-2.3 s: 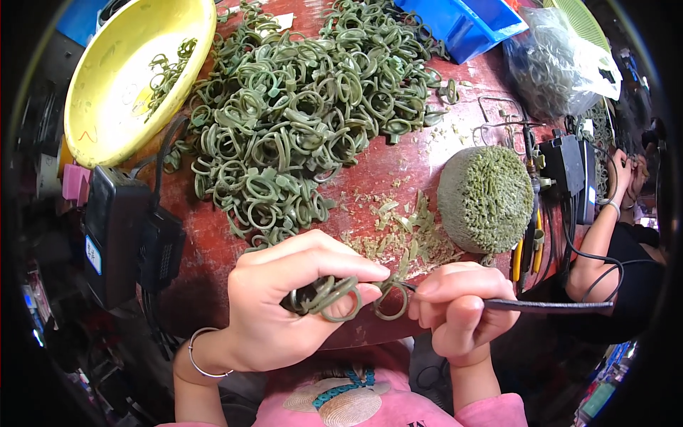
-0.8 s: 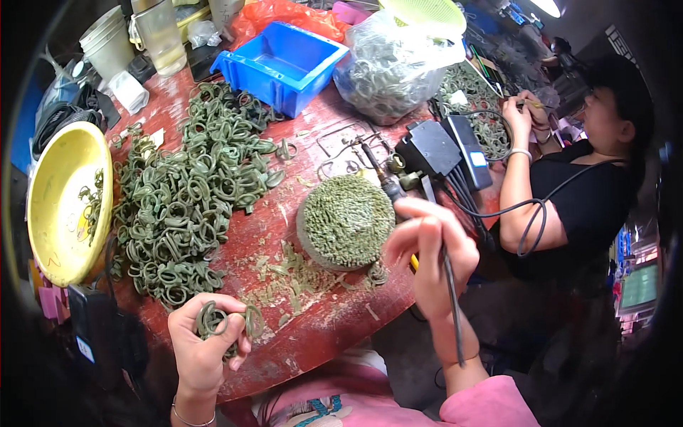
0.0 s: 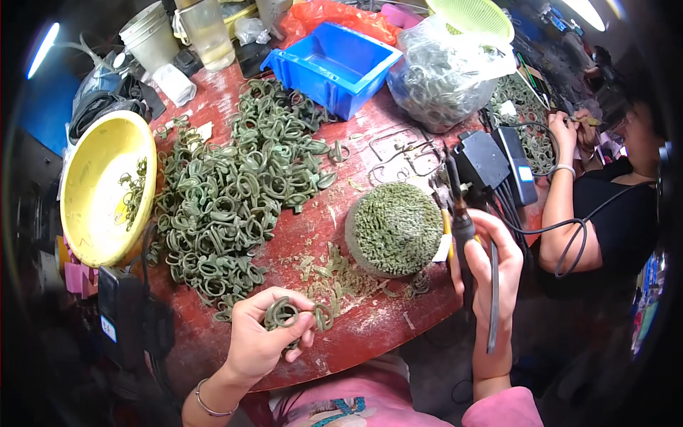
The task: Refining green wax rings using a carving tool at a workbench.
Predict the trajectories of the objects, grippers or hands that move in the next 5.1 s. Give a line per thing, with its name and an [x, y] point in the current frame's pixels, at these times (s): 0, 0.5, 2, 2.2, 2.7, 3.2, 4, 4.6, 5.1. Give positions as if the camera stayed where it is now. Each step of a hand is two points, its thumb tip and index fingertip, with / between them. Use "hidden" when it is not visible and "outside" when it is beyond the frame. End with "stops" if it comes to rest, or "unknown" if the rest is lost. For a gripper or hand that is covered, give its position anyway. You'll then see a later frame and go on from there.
flat metal carving knife: [494, 288] [444, 332] [431, 336] [430, 335] [429, 331] [428, 325] stops
black soldering iron: [462, 222] [437, 291] [396, 342] stops
bunch of green wax rings: [282, 317] [293, 320] stops
single green wax ring: [322, 317] [332, 321] [336, 323] [334, 325] stops
left hand: [307, 315]/[307, 306] [320, 322]/[321, 310] [328, 325]/[326, 312] [324, 326]/[322, 313] [322, 321]/[322, 314] stops
right hand: [463, 246]/[465, 219] [417, 307]/[448, 301] [380, 364]/[408, 345] [381, 364]/[408, 346] [379, 365]/[409, 346] [377, 365]/[407, 345] [379, 365]/[407, 346] [379, 364]/[411, 345] [382, 360]/[413, 343]

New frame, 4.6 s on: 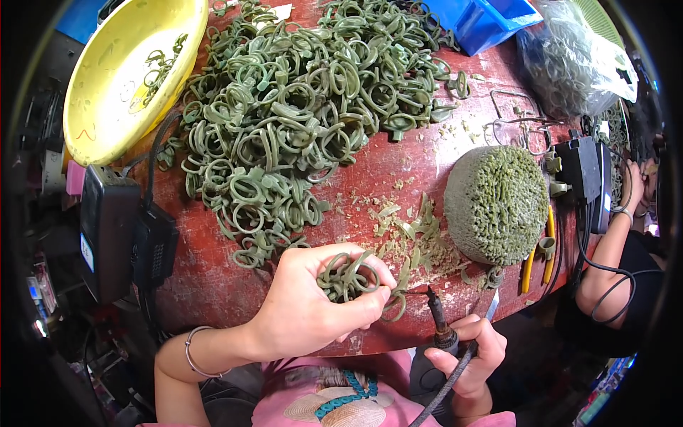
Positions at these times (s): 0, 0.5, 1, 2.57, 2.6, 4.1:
flat metal carving knife: [486, 322] [485, 323] [451, 367] [442, 367] [442, 368] [487, 319]
black soldering iron: [444, 334] [447, 334] [444, 338] [428, 336] [428, 337] [446, 334]
single green wax ring: [395, 303] [397, 303] [397, 298] [398, 289] stops
left hand: [385, 289]/[386, 284] [384, 292]/[388, 283] [382, 294]/[382, 283] [387, 293]/[371, 285] [386, 293]/[370, 285] [385, 291]/[380, 280]
right hand: [418, 353]/[455, 339] [423, 349]/[458, 338] [411, 352]/[454, 341] [402, 347]/[446, 341] [402, 347]/[446, 341] [421, 350]/[455, 339]

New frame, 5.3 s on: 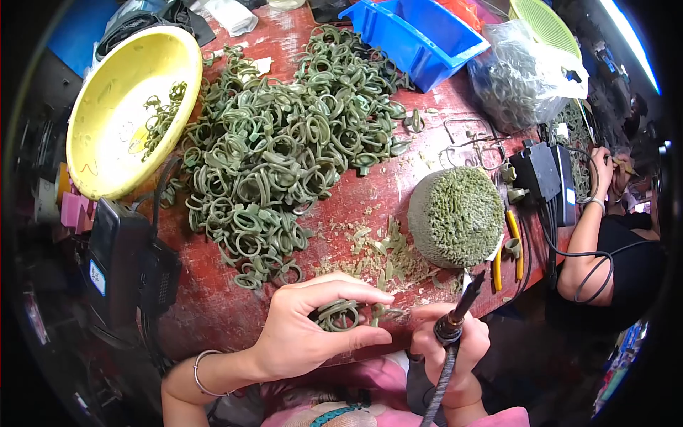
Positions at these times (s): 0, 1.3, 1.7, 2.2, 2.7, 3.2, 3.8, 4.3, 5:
flat metal carving knife: [411, 313] [465, 316] [418, 345] [438, 331] [439, 335] [456, 321] [424, 309] [436, 318] [463, 323]
black soldering iron: [450, 326] [504, 194] stops
bunch of green wax rings: [337, 315] [315, 301] [321, 300] [323, 301] [323, 298] [325, 298] [322, 300] [317, 295] [317, 292]
single green wax ring: [380, 313] [362, 289] [367, 291] [369, 287] [367, 289] [369, 282] [375, 291] stops
left hand: [384, 341]/[384, 301] [368, 312]/[361, 272] [372, 312]/[362, 273] [368, 305]/[365, 272] [363, 302]/[370, 278] [353, 295]/[373, 278] [363, 301]/[364, 276] [359, 293]/[360, 271] [360, 294]/[366, 272]
right hand: [399, 338]/[417, 313] [467, 344]/[442, 259] [394, 354]/[381, 316] [433, 319]/[401, 300] [439, 307]/[402, 304] [447, 286]/[408, 305] [376, 308]/[387, 290] [406, 299]/[415, 261] [403, 318]/[408, 301]

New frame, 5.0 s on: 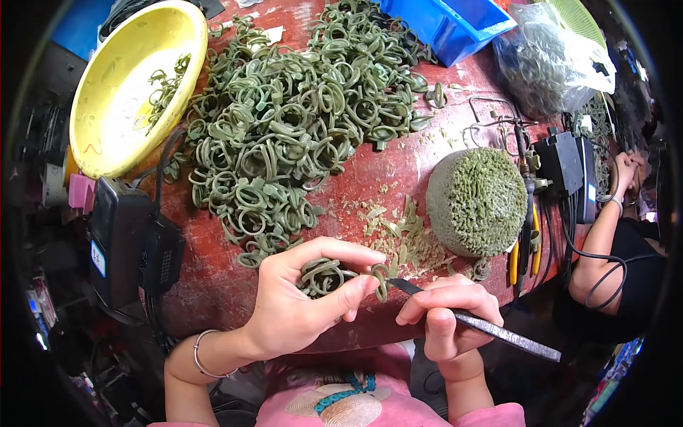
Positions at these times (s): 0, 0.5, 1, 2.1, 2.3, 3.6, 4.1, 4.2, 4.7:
flat metal carving knife: [473, 320] [476, 314] [483, 319] [532, 253] [527, 243] [460, 314] [437, 354] stops
black soldering iron: [526, 185] [526, 185] [526, 185] [526, 185] [528, 190] [432, 329] [422, 329] stops
bunch of green wax rings: [323, 278] [332, 289] [335, 291] [327, 291] [331, 292] [320, 280] [318, 278] stops
single green wax ring: [380, 281] [387, 296] [389, 293] [391, 301] [393, 305] [380, 283] stops
left hand: [368, 282]/[376, 258] [371, 290]/[382, 270] [373, 291]/[383, 269] [375, 303]/[376, 286] [376, 306]/[381, 288] [370, 287]/[365, 269] [363, 287]/[362, 271] [368, 289]/[360, 271] [367, 286]/[356, 273]
right hand: [412, 310]/[418, 293] [422, 308]/[419, 292] [445, 314]/[432, 283] [537, 211]/[548, 190] [526, 217]/[539, 189] [409, 345]/[429, 320] [391, 342]/[429, 323] stops

